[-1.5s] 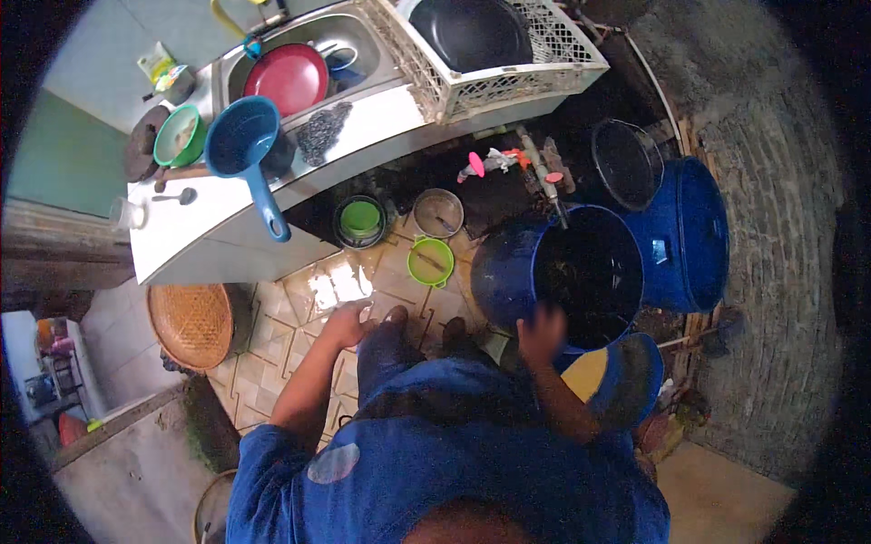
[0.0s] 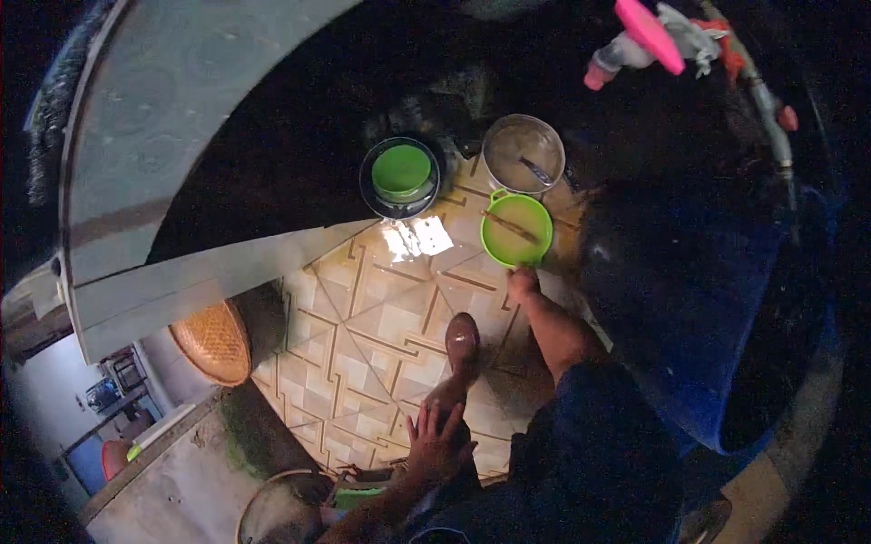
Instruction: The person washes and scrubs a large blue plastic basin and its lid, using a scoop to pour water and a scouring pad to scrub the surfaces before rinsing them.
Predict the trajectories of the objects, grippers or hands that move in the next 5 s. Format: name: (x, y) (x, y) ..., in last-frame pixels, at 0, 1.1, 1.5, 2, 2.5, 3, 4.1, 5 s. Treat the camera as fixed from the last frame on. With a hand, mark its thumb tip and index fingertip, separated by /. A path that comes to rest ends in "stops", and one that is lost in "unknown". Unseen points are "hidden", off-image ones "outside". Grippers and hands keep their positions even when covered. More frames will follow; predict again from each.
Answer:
flat wooden stick: (513, 227) (495, 327) (383, 413) (324, 424) (290, 448) (350, 473) (307, 505) (263, 506)
steel wool scouring pad: (57, 102) (57, 102) (57, 102) (118, 79) (158, 508) outside outside hidden
left hand: (476, 444)/(461, 404) (465, 431)/(465, 417) (430, 458)/(448, 464) (353, 458)/(364, 451) (323, 487)/(344, 485) (382, 514)/(402, 513) outside outside
right hand: (511, 269)/(524, 259) (507, 345)/(496, 329) (429, 442)/(395, 421) (192, 75)/(180, 1) (259, 457)/(214, 389) (336, 543)/(315, 528) outside/(261, 527) unknown

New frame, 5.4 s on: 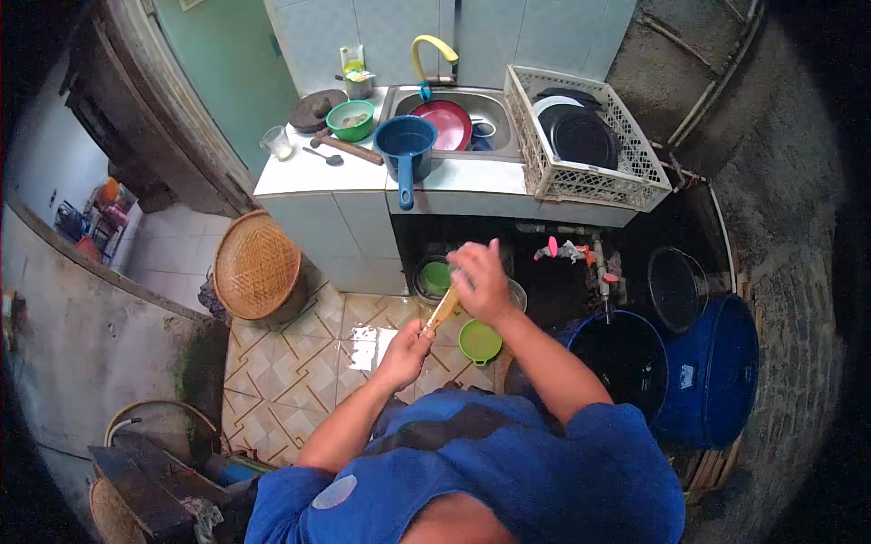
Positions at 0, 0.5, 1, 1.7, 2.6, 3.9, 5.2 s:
flat wooden stick: (446, 305) (450, 282) (452, 290) (439, 285) (413, 304) (442, 316) (451, 307)
steel wool scouring pad: (465, 277) (429, 315) (444, 291) (464, 259) (425, 310) (457, 296) hidden
left hand: (432, 330)/(436, 335) (427, 326)/(428, 328) (428, 330)/(425, 337) (424, 323)/(426, 331) (423, 325)/(417, 304) (436, 340)/(433, 338) (438, 343)/(431, 346)
right hand: (448, 291)/(444, 272) (436, 312)/(428, 296) (434, 321)/(427, 304) (468, 247)/(459, 241) (426, 326)/(424, 303) (443, 322)/(446, 298) (445, 330)/(438, 312)

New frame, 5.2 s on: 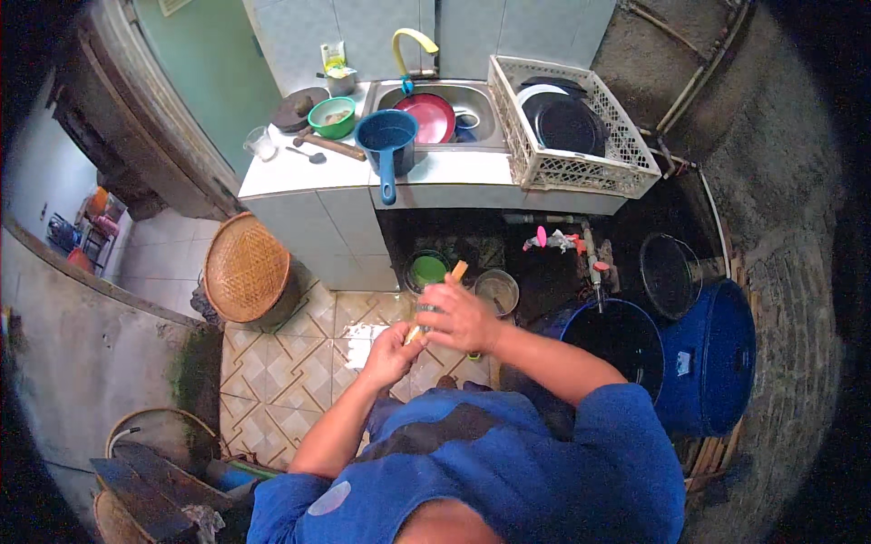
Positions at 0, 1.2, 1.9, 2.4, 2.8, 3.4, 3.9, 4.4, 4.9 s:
flat wooden stick: (437, 302) (434, 315) (430, 318) (433, 317) (437, 314) (424, 307) (422, 318) (428, 307) (445, 296)
left hand: (425, 339)/(418, 342) (422, 342)/(419, 343) (429, 336)/(422, 339) (428, 342)/(424, 344) (430, 343)/(426, 340) (416, 344)/(411, 343) (414, 338)/(410, 336) (407, 340)/(396, 337) (412, 335)/(397, 333)
right hand: (431, 325)/(424, 308) (449, 287)/(449, 277) (430, 311)/(426, 295) (436, 302)/(435, 289) (429, 329)/(422, 316) (474, 258)/(471, 253) (421, 317)/(419, 303) (419, 323)/(418, 312) (414, 322)/(412, 310)

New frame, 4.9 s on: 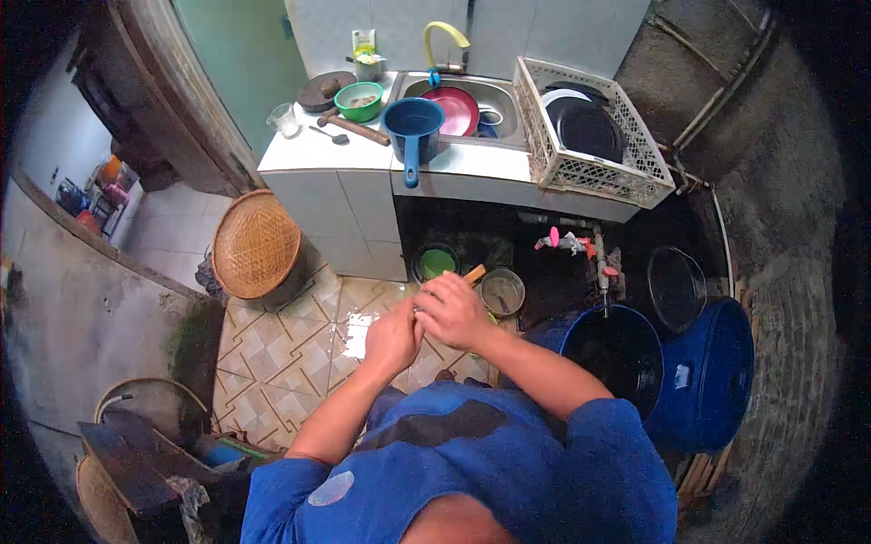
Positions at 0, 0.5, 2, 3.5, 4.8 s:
flat wooden stick: (460, 283) (421, 287) (441, 277) (439, 251) (497, 179)
steel wool scouring pad: hidden hidden (452, 288) (434, 296) (485, 210)
left hand: (424, 319)/(409, 315) (404, 317)/(386, 317) (417, 308)/(414, 321) (424, 299)/(424, 311) (381, 353)/(369, 334)
right hand: (428, 305)/(428, 292) (480, 264)/(482, 262) (442, 296)/(451, 270) (432, 273)/(426, 276) (491, 179)/(487, 185)

